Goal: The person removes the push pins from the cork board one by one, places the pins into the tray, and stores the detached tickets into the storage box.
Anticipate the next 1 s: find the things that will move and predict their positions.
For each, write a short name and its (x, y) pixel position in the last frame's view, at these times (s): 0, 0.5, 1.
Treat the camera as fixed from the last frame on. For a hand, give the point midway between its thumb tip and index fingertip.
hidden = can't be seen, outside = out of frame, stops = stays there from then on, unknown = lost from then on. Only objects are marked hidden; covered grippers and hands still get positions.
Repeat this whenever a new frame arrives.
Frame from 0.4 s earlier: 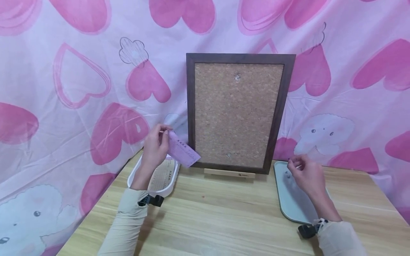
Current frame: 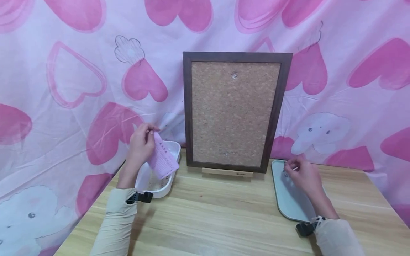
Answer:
pink paper ticket: (163, 159) (159, 172) (157, 173)
left hand: (154, 131) (164, 151) (160, 154)
right hand: (290, 167) (288, 173) (290, 176)

